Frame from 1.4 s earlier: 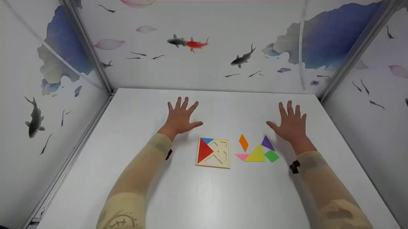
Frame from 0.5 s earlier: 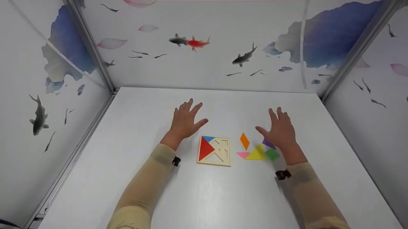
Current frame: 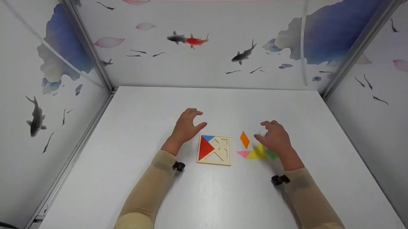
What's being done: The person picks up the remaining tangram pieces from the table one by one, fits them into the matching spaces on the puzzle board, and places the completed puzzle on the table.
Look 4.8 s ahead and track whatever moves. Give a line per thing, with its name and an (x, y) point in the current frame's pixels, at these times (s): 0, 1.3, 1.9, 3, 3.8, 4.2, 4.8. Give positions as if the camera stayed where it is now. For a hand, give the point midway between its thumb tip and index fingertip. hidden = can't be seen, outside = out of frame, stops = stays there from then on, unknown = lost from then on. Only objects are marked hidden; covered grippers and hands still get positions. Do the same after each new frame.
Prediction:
left hand: (208, 119) (210, 144) stops
right hand: (261, 130) (259, 142) (262, 144) (256, 148) (257, 148) (256, 147) (257, 151)

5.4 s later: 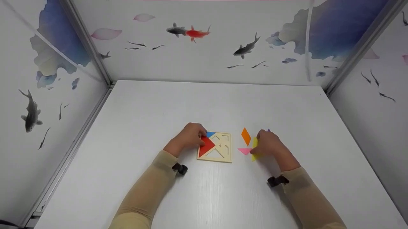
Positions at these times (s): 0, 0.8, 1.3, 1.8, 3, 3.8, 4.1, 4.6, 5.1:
large yellow triangle piece: (256, 146) (256, 144) (256, 144) (259, 143) (256, 134) (249, 133) (243, 133) (234, 134) (232, 134)
right hand: (257, 146) (256, 144) (259, 141) (261, 137) (259, 129) (251, 126) (244, 126) (237, 128) (236, 128)

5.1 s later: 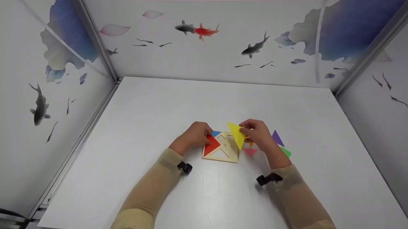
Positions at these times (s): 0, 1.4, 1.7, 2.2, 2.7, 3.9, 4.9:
large yellow triangle piece: (238, 134) (227, 141) (226, 143) (224, 147) (223, 149) (220, 154) (219, 154)
right hand: (242, 128) (231, 136) (229, 138) (226, 141) (225, 143) (222, 147) (220, 147)

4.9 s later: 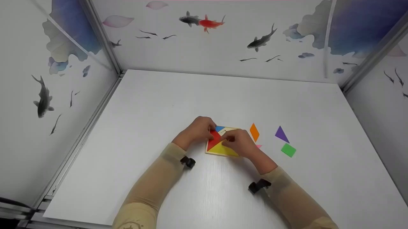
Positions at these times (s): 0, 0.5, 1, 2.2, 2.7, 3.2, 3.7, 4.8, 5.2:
right hand: (224, 142) (224, 143) (224, 144) (225, 144) (225, 144) (226, 144) (226, 143) (251, 124) (255, 122)

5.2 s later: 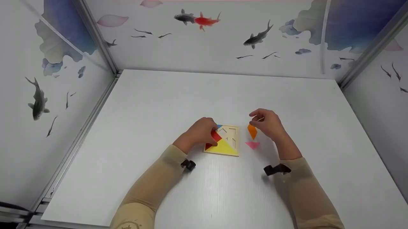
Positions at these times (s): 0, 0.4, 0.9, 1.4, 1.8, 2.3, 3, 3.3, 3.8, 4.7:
right hand: (252, 120) (254, 120) (251, 123) (252, 124) (253, 126) (254, 127) (254, 130) (254, 131) (253, 135) (262, 129)

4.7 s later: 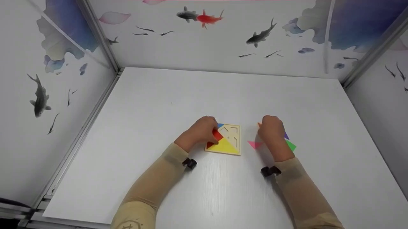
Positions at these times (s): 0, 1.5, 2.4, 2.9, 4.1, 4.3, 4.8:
orange parallelogram piece: (259, 125) (251, 125) (244, 128) (240, 131) (235, 135) stops
right hand: (264, 129) (254, 124) (247, 129) (244, 131) (240, 136) stops

